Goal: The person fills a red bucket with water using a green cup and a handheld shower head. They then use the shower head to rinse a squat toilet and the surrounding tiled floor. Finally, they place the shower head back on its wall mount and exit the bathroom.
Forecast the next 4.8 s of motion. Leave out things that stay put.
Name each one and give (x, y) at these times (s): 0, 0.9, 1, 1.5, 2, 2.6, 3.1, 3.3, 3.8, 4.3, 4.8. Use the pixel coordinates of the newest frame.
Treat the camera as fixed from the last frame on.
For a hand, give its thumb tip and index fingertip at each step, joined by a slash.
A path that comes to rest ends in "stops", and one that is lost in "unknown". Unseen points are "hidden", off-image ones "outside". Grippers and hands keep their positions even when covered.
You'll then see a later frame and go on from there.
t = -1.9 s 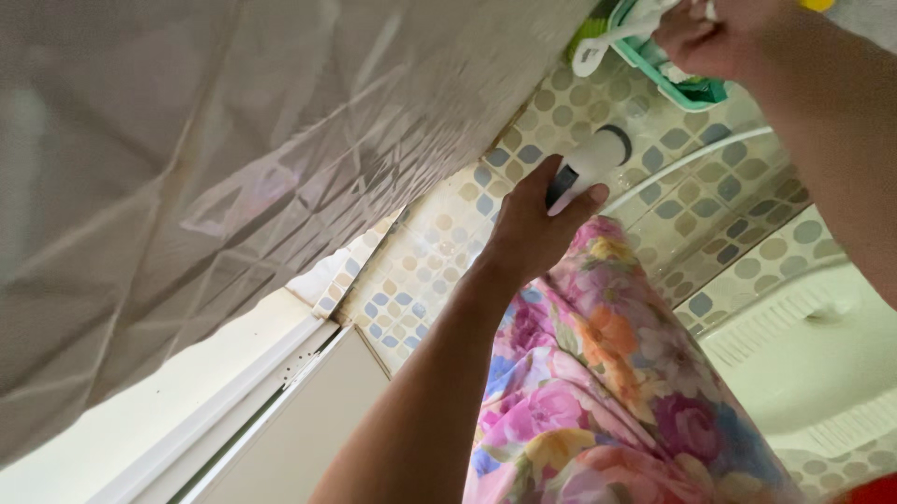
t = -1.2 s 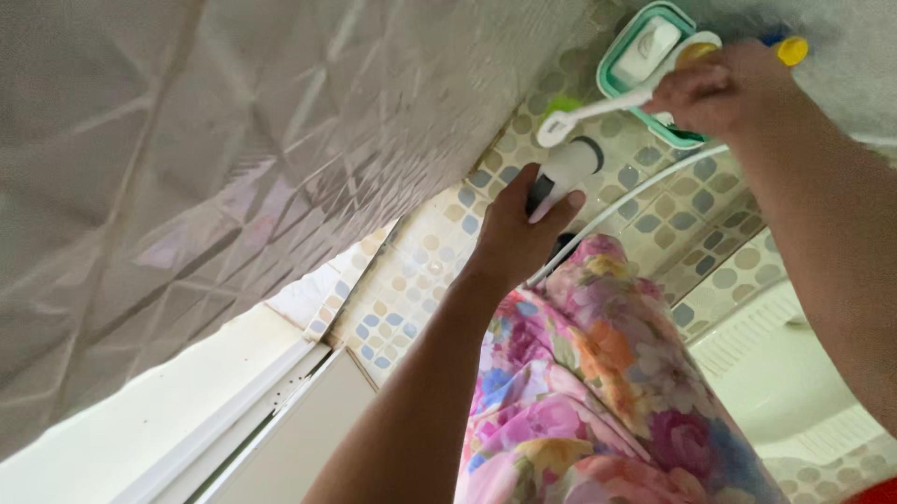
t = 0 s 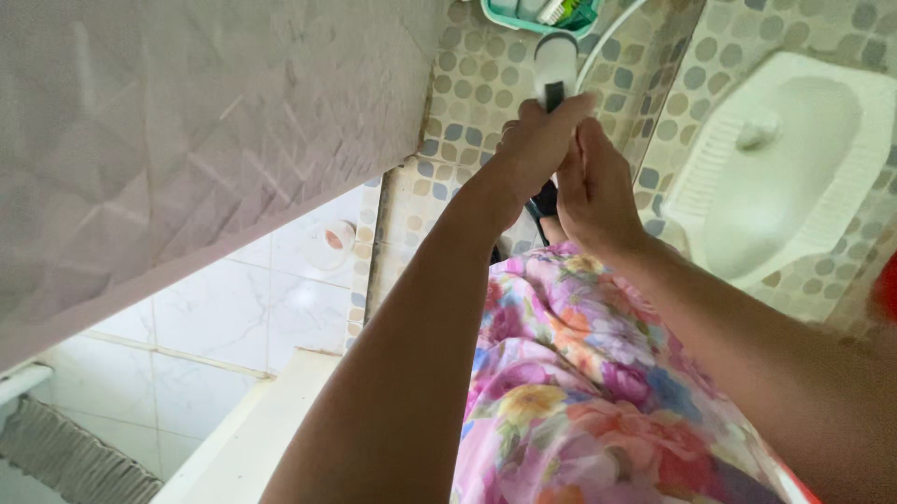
green plastic dipper cup: hidden hidden hidden hidden hidden hidden (844, 418) (844, 418) (844, 418) (844, 418) (822, 395)
left hand: (590, 99)/(551, 122) outside outside outside outside outside (844, 317)/(833, 298) outside outside outside outside

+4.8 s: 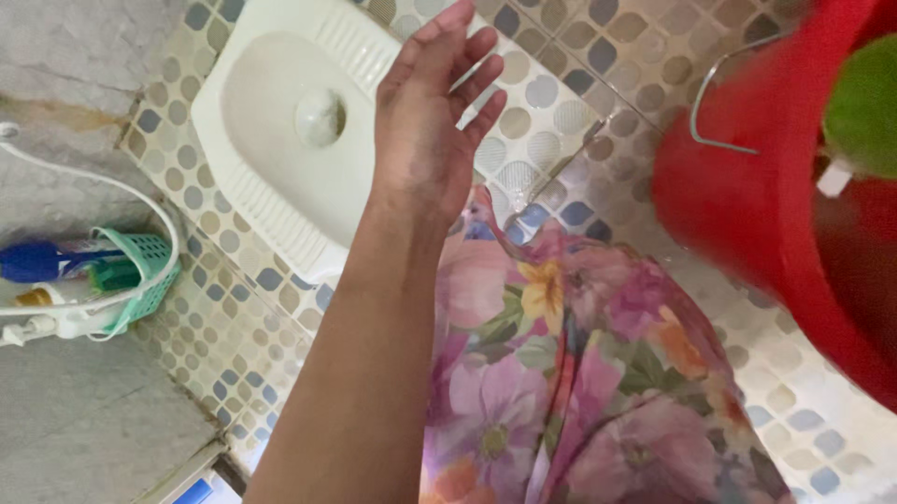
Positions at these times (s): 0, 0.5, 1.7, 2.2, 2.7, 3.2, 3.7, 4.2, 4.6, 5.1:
green plastic dipper cup: (863, 109) outside outside outside outside (2, 478) outside (192, 460) outside hidden
left hand: (451, 48)/(466, 30) (439, 403)/(474, 345) outside outside outside outside outside outside outside outside
right hand: (761, 209)/(760, 219) outside outside outside outside outside outside (93, 431)/(129, 476) outside unknown

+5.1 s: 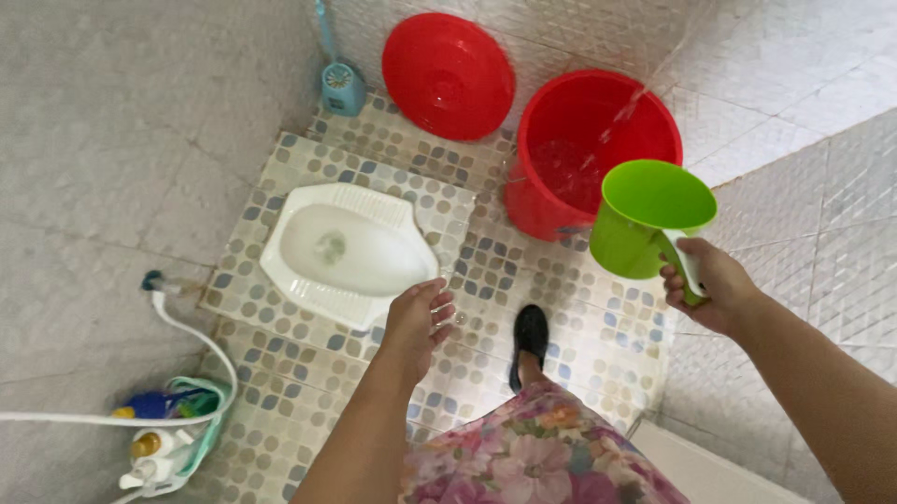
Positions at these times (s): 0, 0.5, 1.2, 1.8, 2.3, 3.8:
green plastic dipper cup: (649, 217) (613, 154) (558, 178) (571, 111) (591, 100) (740, 404)
round red bucket lid: (448, 76) (448, 76) (490, 96) (447, 88) (447, 186) (406, 408)
left hand: (436, 289)/(444, 284) (489, 162)/(489, 166) (461, 79)/(436, 68) (436, 106)/(409, 62) (435, 159)/(428, 151) (371, 415)/(358, 399)
right hand: (680, 245)/(664, 258) (622, 167)/(623, 178) (545, 210)/(552, 206) (588, 156)/(589, 160) (640, 160)/(629, 172) outside/(770, 483)

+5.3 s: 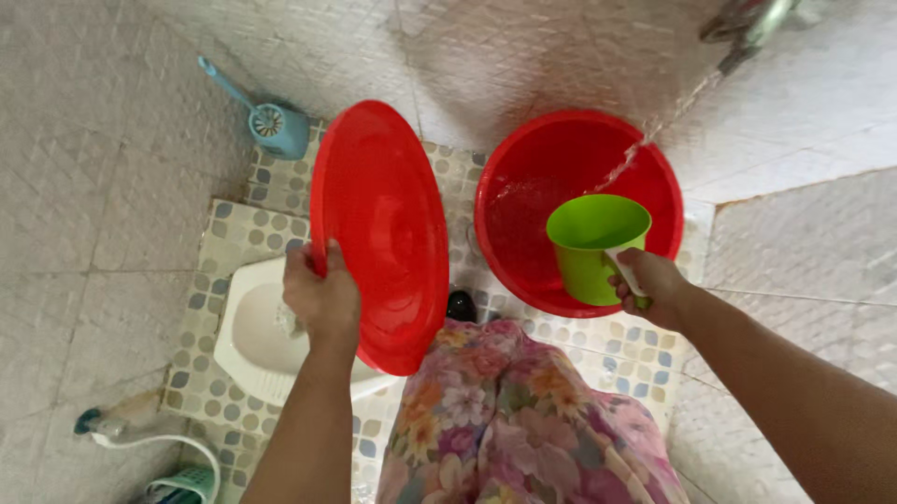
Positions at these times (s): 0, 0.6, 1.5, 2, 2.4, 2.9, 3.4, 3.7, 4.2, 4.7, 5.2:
green plastic dipper cup: (597, 246) (567, 234) (528, 270) (440, 240) (483, 346) (383, 345) (399, 434) (328, 297) (296, 152) (623, 243) (685, 126)
round red bucket lid: (380, 235) (308, 191) (248, 408) outside outside outside outside outside outside (330, 503) (425, 442)
left hand: (331, 246)/(325, 256) (264, 225)/(273, 226) (218, 435)/(211, 451) outside outside outside outside outside outside outside (383, 484)/(372, 497)
right hand: (621, 255)/(612, 267) (548, 247)/(554, 259) (569, 286)/(587, 305) (487, 235)/(487, 240) (501, 345)/(521, 347) (417, 353)/(433, 353) (436, 380)/(442, 381) (435, 264)/(420, 293) (444, 172)/(367, 191) (678, 245)/(674, 252) (727, 174)/(733, 187)

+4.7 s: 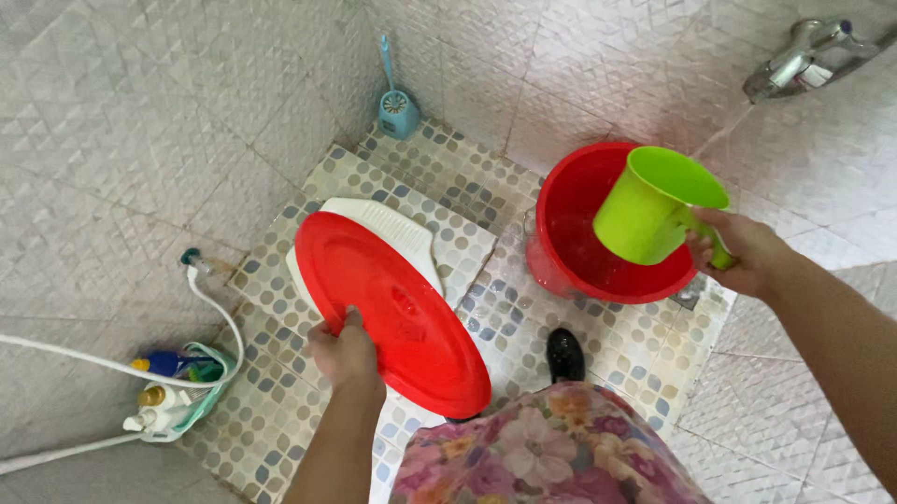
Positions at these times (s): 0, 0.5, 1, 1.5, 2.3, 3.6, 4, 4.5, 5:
green plastic dipper cup: (656, 204) (719, 145) (726, 144) (711, 154) (636, 231) (590, 205) (532, 230) (554, 249) (553, 257)
round red bucket lid: (392, 315) (470, 302) (510, 311) (481, 338) (454, 263) (487, 458) outside outside outside
left hand: (350, 307)/(340, 317) (437, 311)/(422, 323) (473, 324)/(460, 337) (449, 361)/(438, 375) (453, 302)/(445, 307) outside outside outside outside
right hand: (696, 209)/(692, 218) (743, 185)/(745, 198) (755, 183)/(757, 196) (750, 170)/(743, 185) (661, 223)/(655, 227) (638, 224)/(646, 228) (571, 223)/(577, 219) (569, 231)/(575, 231) (577, 239)/(579, 240)

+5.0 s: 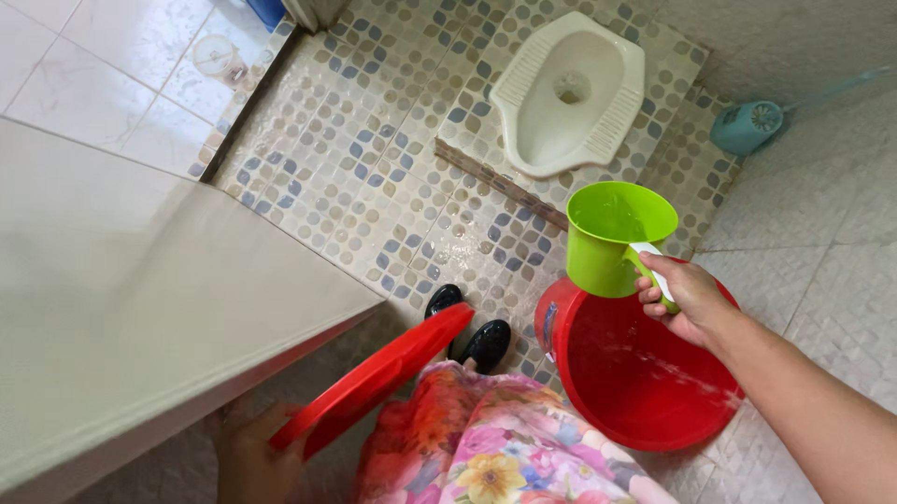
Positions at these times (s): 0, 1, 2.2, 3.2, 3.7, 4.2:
green plastic dipper cup: (618, 237) (507, 183) (203, 64) (668, 367) (665, 346) (624, 335)
round red bucket lid: (373, 379) (205, 255) (185, 357) (333, 164) (557, 57) (673, 24)
beige bathroom door: (126, 301) (132, 41) stops
left hand: (311, 416)/(301, 404) (151, 237)/(152, 249) (151, 368)/(149, 380) (307, 160)/(296, 156) (516, 36)/(507, 30) outside
right hand: (645, 259)/(640, 265) (512, 181)/(518, 201) (257, 175)/(257, 125) (658, 373)/(646, 373) (651, 371)/(632, 373) (627, 349)/(621, 344)

